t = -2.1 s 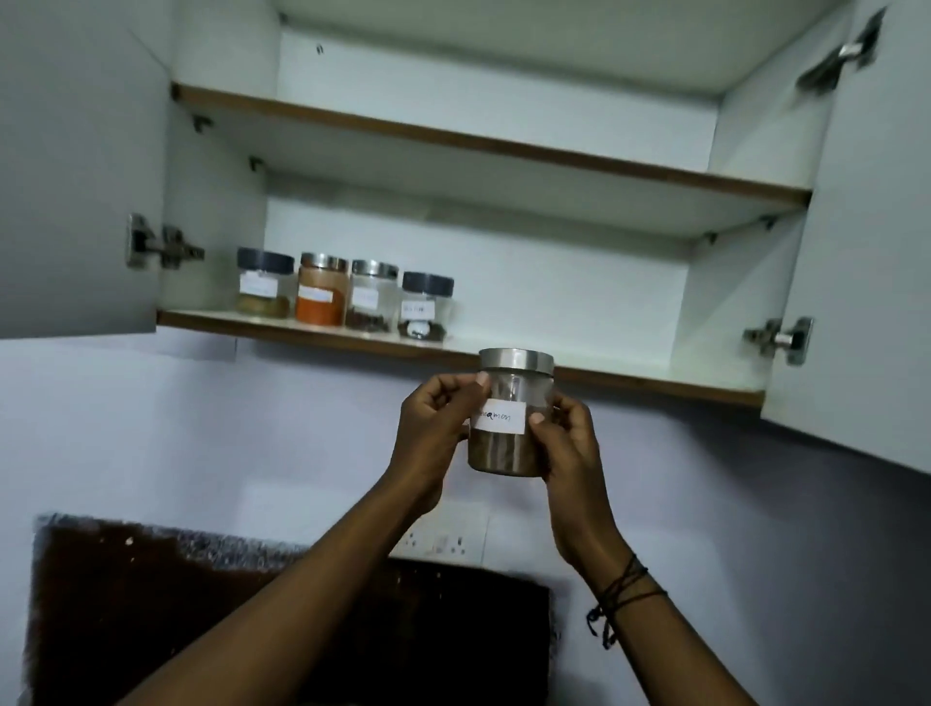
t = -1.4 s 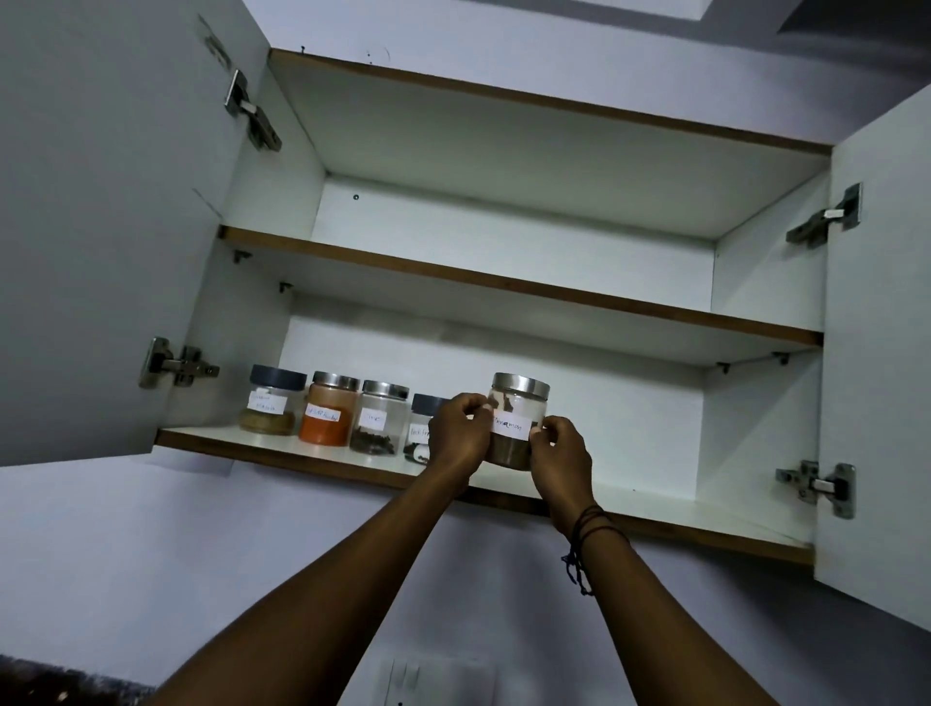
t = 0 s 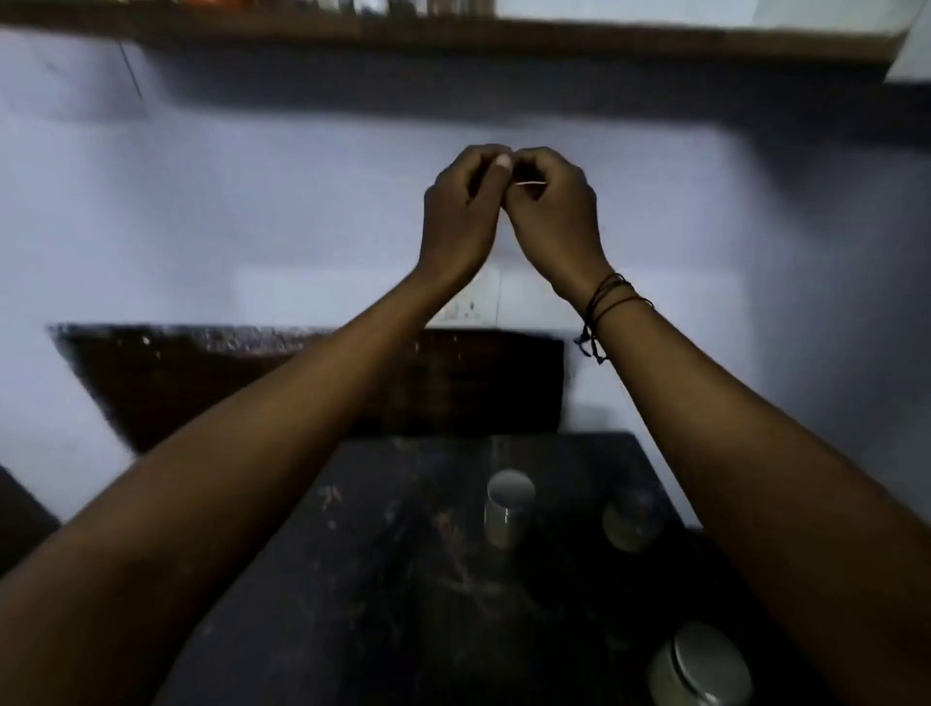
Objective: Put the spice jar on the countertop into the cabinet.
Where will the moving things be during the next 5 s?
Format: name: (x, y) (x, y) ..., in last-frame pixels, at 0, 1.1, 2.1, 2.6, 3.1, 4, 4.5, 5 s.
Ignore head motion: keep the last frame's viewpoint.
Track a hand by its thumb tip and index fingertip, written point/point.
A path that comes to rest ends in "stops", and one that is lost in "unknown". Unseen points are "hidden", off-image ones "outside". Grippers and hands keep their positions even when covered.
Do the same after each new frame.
steel-lidded jar of brown spice: (509, 508) (511, 507) (514, 384) (576, 62) outside outside stops
left hand: (496, 167)/(510, 166) (513, 499)/(512, 491) (484, 348)/(487, 359) outside/(538, 5) outside outside (636, 95)/(652, 81) (667, 510)/(686, 507)
right hand: (509, 178)/(500, 165) (489, 538)/(518, 493) (527, 388)/(535, 350) (600, 78)/(632, 11) outside (574, 6)/outside (637, 120)/(639, 94) (673, 532)/(666, 498)

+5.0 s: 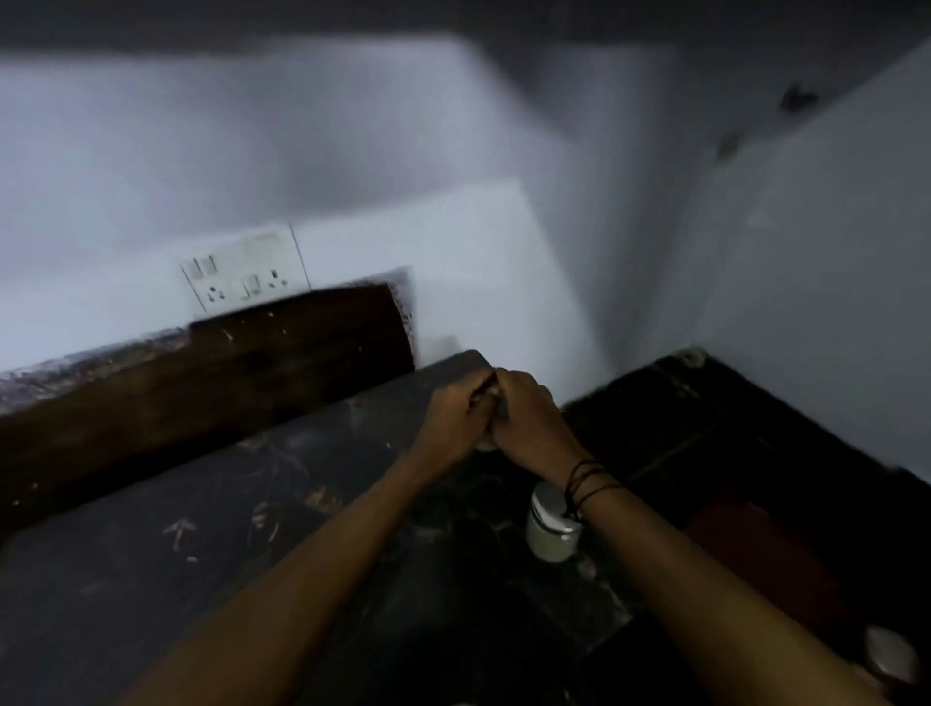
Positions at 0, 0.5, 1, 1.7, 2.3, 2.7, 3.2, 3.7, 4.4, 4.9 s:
steel-lidded jar of green fennel: (553, 524) (556, 514) (536, 499) (494, 510) (424, 514) (404, 401) (320, 46) outside outside outside
left hand: (486, 394)/(501, 385) (547, 500)/(554, 486) (513, 464)/(527, 472) (465, 465)/(497, 476) (385, 486)/(437, 494) (367, 384)/(405, 390) outside outside outside outside
right hand: (492, 410)/(483, 384) (542, 543)/(551, 484) (523, 513)/(558, 469) (469, 506)/(508, 465) (452, 519)/(448, 490) (436, 411)/(435, 396) (372, 57)/(361, 23) outside outside outside

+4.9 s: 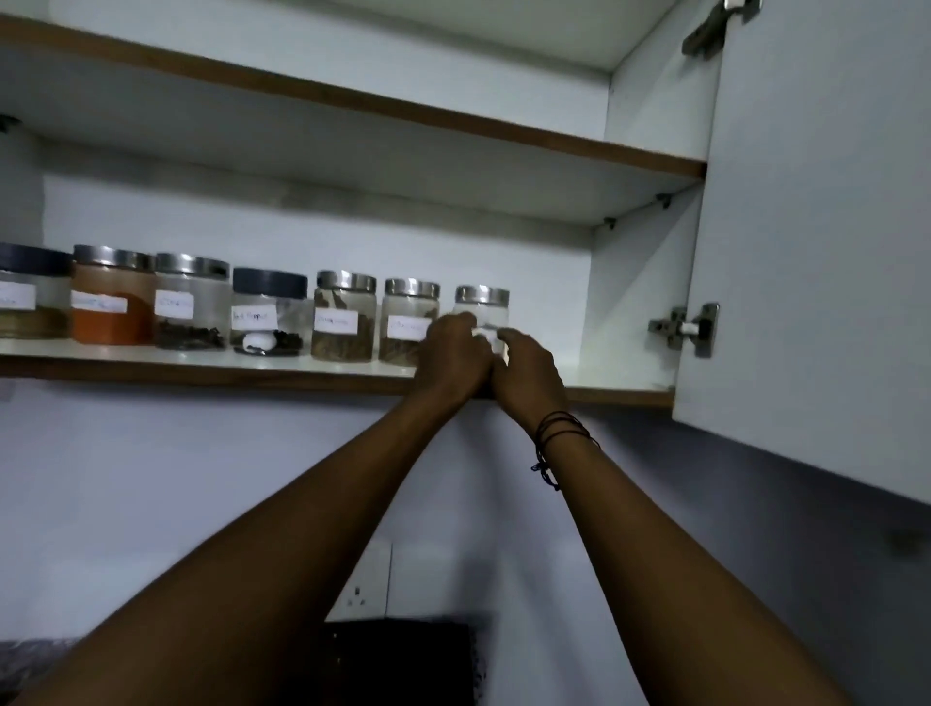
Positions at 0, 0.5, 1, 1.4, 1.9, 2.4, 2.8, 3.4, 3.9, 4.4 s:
dark-lidded jar of tan powder: outside outside outside outside outside outside outside (581, 355) (573, 343) (558, 343)
left hand: (474, 338)/(478, 349) (547, 652)/(560, 643) outside outside outside outside outside (553, 339)/(538, 332) (564, 359)/(566, 340) (555, 356)/(549, 347)
right hand: (495, 351)/(486, 346) (552, 685)/(543, 649) outside outside outside outside outside (626, 358)/(622, 350) (583, 364)/(583, 365) (560, 368)/(575, 357)

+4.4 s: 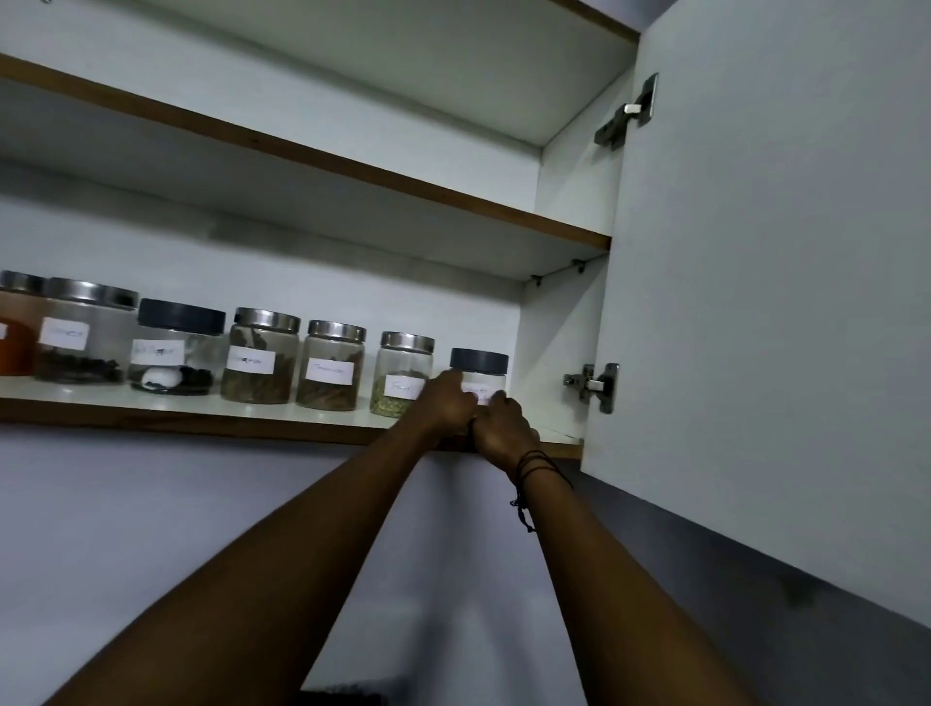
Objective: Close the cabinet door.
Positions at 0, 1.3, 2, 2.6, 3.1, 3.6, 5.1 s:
dark-lidded jar of tan powder: (476, 386) (497, 381) (497, 381) hidden hidden hidden hidden
wood-veneer cabinet door: (771, 284) (884, 201) (708, 115) (476, 202) (461, 225) (441, 219) hidden
left hand: (473, 398)/(470, 389) outside outside (245, 247)/(253, 199) (248, 262)/(259, 224) (221, 264)/(243, 237) unknown
right hand: (478, 410)/(495, 400) outside (926, 115)/outside (244, 312)/(264, 228) (240, 334)/(265, 248) (220, 328)/(240, 240) unknown

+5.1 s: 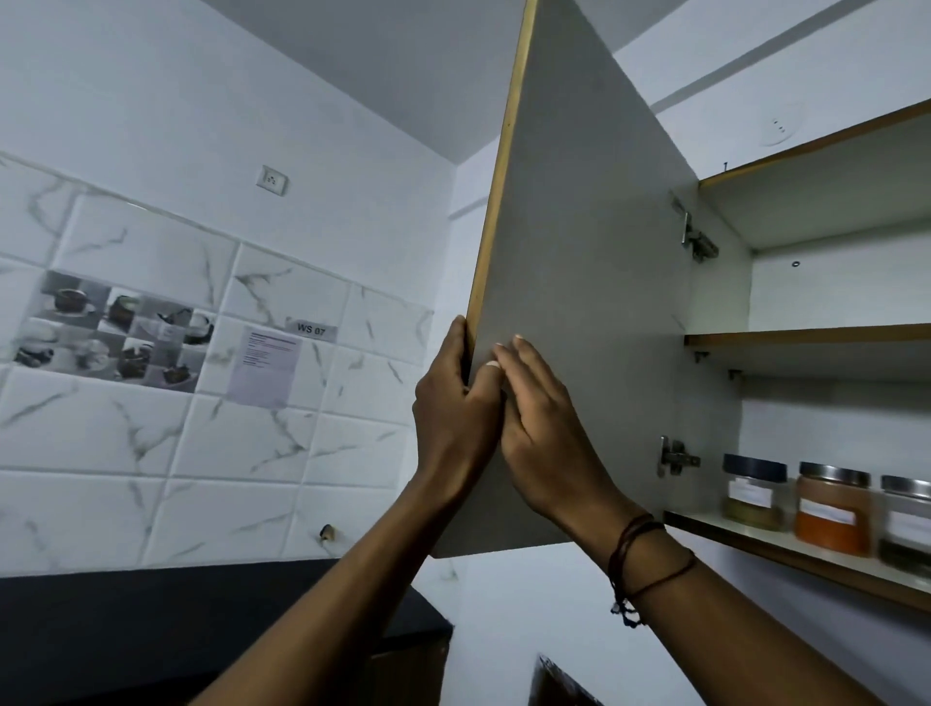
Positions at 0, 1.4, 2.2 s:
wood-veneer cabinet door: (579, 298) outside (906, 370)
left hand: (494, 360)/(485, 320) outside outside
right hand: (506, 387)/(496, 342) outside outside

